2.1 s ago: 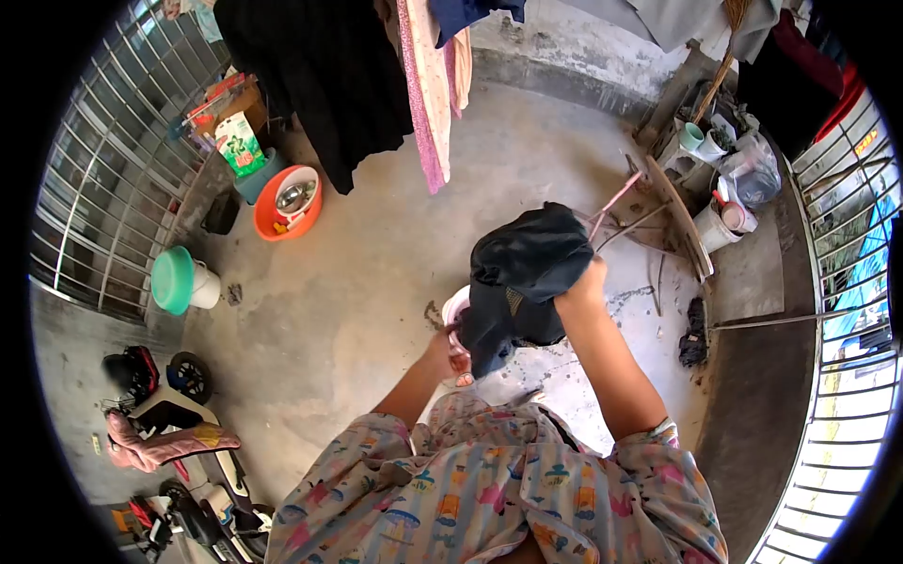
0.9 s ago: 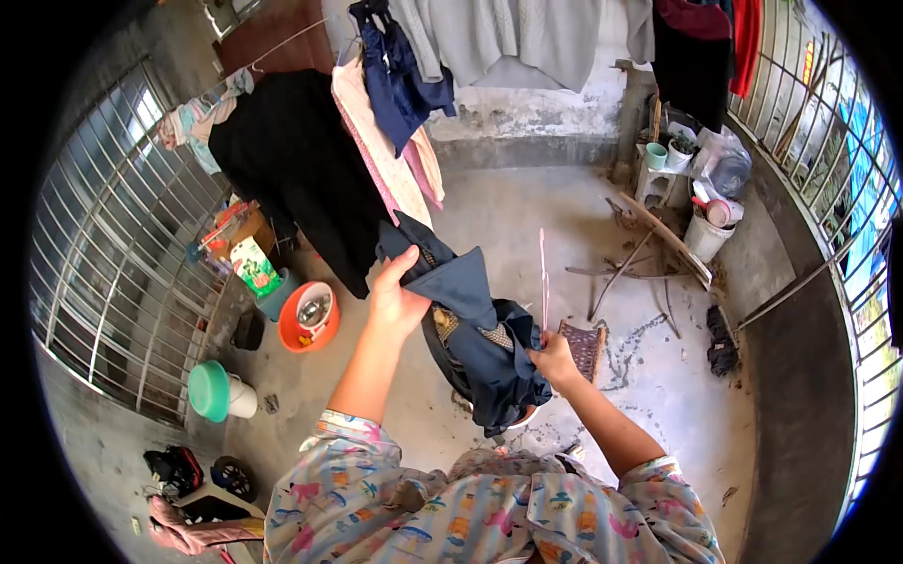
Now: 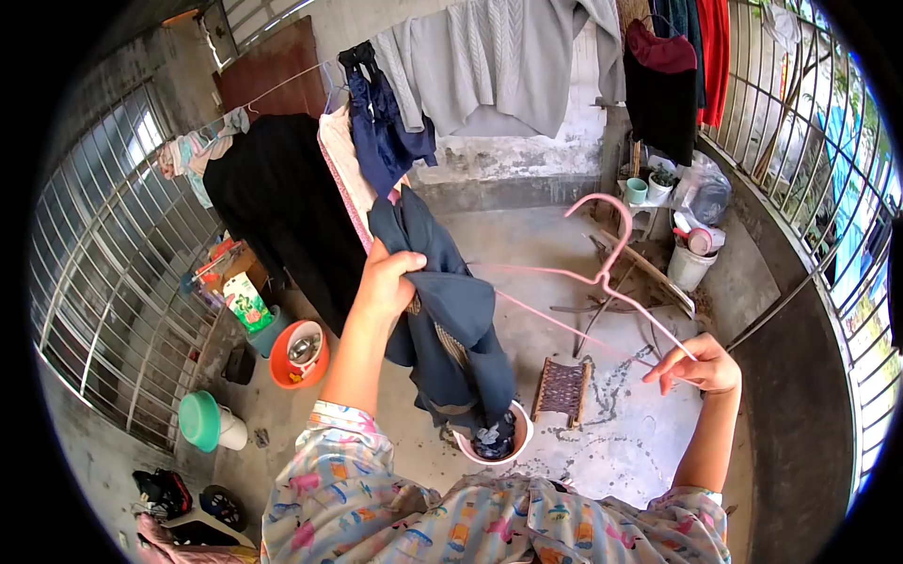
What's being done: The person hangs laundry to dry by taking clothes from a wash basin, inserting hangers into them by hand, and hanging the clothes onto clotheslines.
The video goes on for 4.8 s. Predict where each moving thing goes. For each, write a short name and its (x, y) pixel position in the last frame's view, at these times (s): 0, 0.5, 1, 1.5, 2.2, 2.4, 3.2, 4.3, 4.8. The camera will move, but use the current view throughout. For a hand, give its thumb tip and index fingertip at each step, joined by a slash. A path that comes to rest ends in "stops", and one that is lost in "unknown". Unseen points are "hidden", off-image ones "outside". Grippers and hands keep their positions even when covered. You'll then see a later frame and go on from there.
dark navy jacket with checked trim: (449, 317) (440, 355) (450, 337) (497, 336) (464, 337) (463, 330) (432, 284) (435, 325) (466, 325)
pink hanger: (593, 289) (516, 343) (515, 333) (537, 273) (469, 281) (436, 289) (397, 228) (456, 253) (505, 228)
left hand: (414, 261)/(410, 212) (399, 314)/(401, 272) (422, 299)/(417, 250) (492, 264)/(487, 256) (441, 269)/(432, 266) (410, 287)/(408, 277) (381, 229)/(361, 245) (336, 239)/(344, 239) (410, 310)/(419, 300)
right hand: (676, 374)/(664, 374) (627, 383)/(610, 383) (635, 375)/(619, 378) (652, 302)/(625, 324) (502, 340)/(501, 337) (532, 286)/(530, 286) (447, 328)/(452, 309) (497, 264)/(500, 245) (532, 259)/(539, 246)

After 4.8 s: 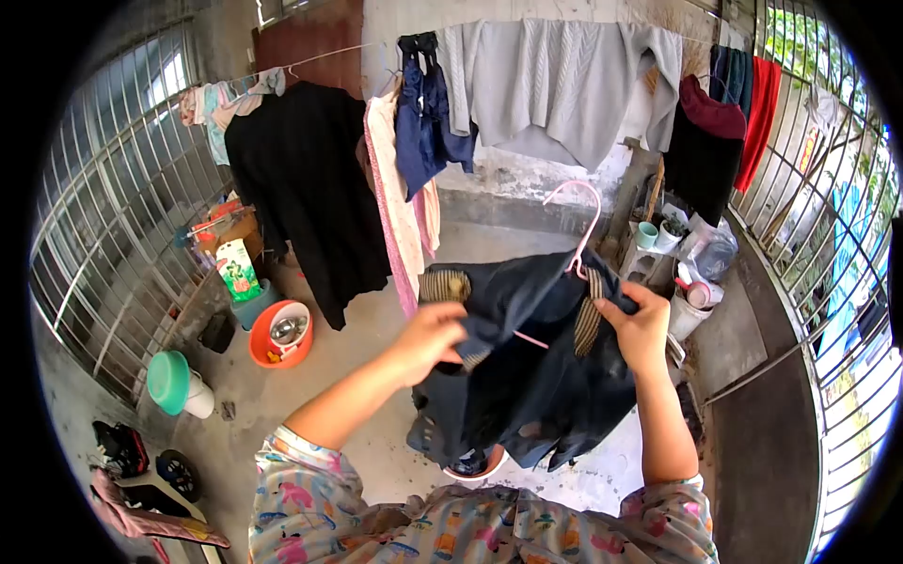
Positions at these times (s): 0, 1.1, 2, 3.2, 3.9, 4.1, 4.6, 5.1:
dark navy jacket with checked trim: (522, 360) (495, 366) (438, 367) (373, 256) (390, 169) (397, 160) (398, 169) (373, 200)
pink hanger: (576, 268) (500, 290) (466, 296) (297, 143) (328, 59) (345, 50) (350, 68) hidden
left hand: (466, 334)/(476, 325) (440, 288)/(433, 280) (393, 290)/(388, 284) (266, 247)/(268, 236) (288, 175)/(293, 168) (300, 167)/(305, 161) (318, 178)/(325, 173) (324, 215)/(325, 211)
right hand: (597, 305)/(605, 293) (612, 334)/(610, 303) (514, 339)/(512, 325) (299, 171)/(301, 169) (319, 86)/(320, 88) (334, 77)/(336, 80) (341, 101)/(345, 105) (353, 224)/(360, 217)

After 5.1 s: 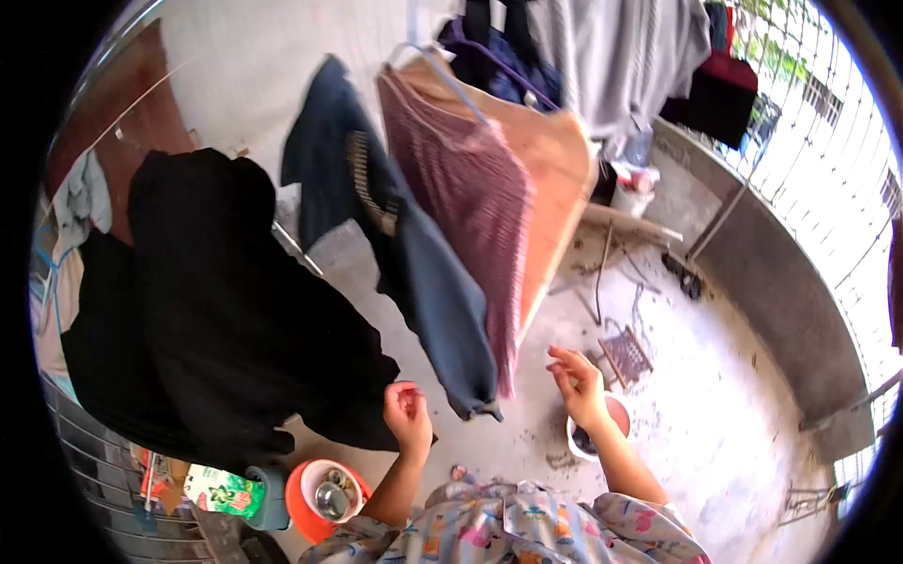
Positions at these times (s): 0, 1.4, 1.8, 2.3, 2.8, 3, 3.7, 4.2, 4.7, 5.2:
pink patterned pants on blue hanger: (466, 211) (485, 158) (570, 176) (744, 355) (826, 431) (838, 423) (829, 300) (819, 222) (798, 166) (774, 139)
peach pants on purple hanger: (550, 183) (498, 148) (512, 109) (711, 327) (815, 408) (831, 399) (802, 272) (787, 200) (786, 155) (767, 118)
left hand: (420, 392)/(416, 386) (560, 151)/(506, 93) (592, 208)/(568, 164) (742, 306)/(748, 268) (825, 385)/(832, 365) (818, 384)/(823, 370) (841, 279)/(840, 282) (829, 199)/(827, 201) (801, 132)/(800, 132) (777, 110)/(777, 111)
right hand: (557, 370)/(553, 351) (480, 49)/(479, 62) (646, 136)/(618, 121) (806, 395)/(796, 381) (854, 457)/(851, 446) (857, 443)/(856, 431) (846, 302)/(843, 294) (840, 232)/(836, 227) (817, 155)/(814, 158) (803, 118)/(800, 121)

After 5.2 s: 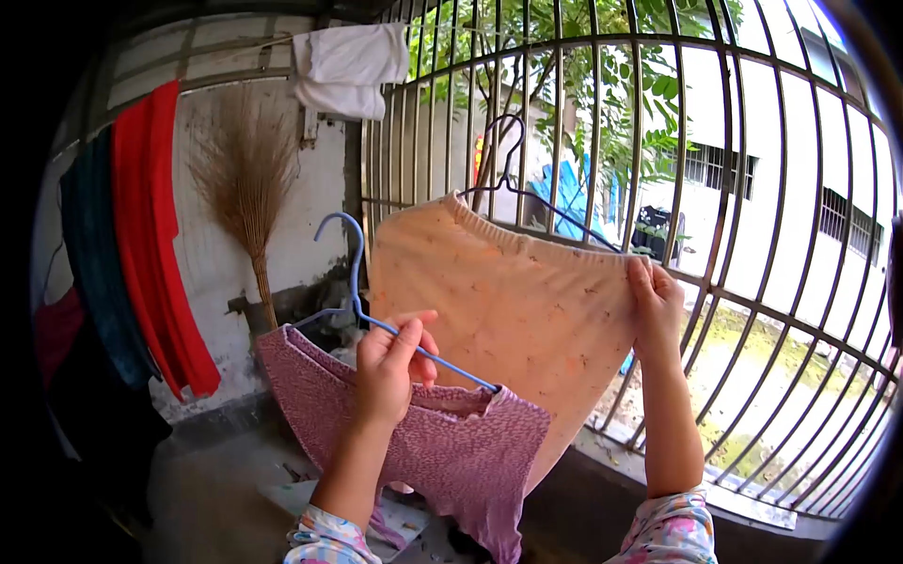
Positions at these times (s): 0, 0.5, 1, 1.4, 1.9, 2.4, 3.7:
pink patterned pants on blue hanger: (423, 444) (481, 319) (509, 278) (494, 301) (418, 321) (299, 254) (276, 308)
peach pants on purple hanger: (508, 317) (522, 184) (513, 146) (533, 197) stops
left hand: (416, 318)/(433, 314) (504, 201)/(513, 204) (506, 157)/(514, 163) (479, 165)/(489, 171) (403, 189)/(406, 185) (295, 233)/(296, 218) (283, 479)/(282, 465)
right hand: (635, 256)/(624, 274) (609, 132)/(605, 147) (575, 88)/(572, 96) (575, 161)/(572, 153) (489, 242)/(497, 262) (387, 132)/(399, 158) (357, 498)/(352, 493)

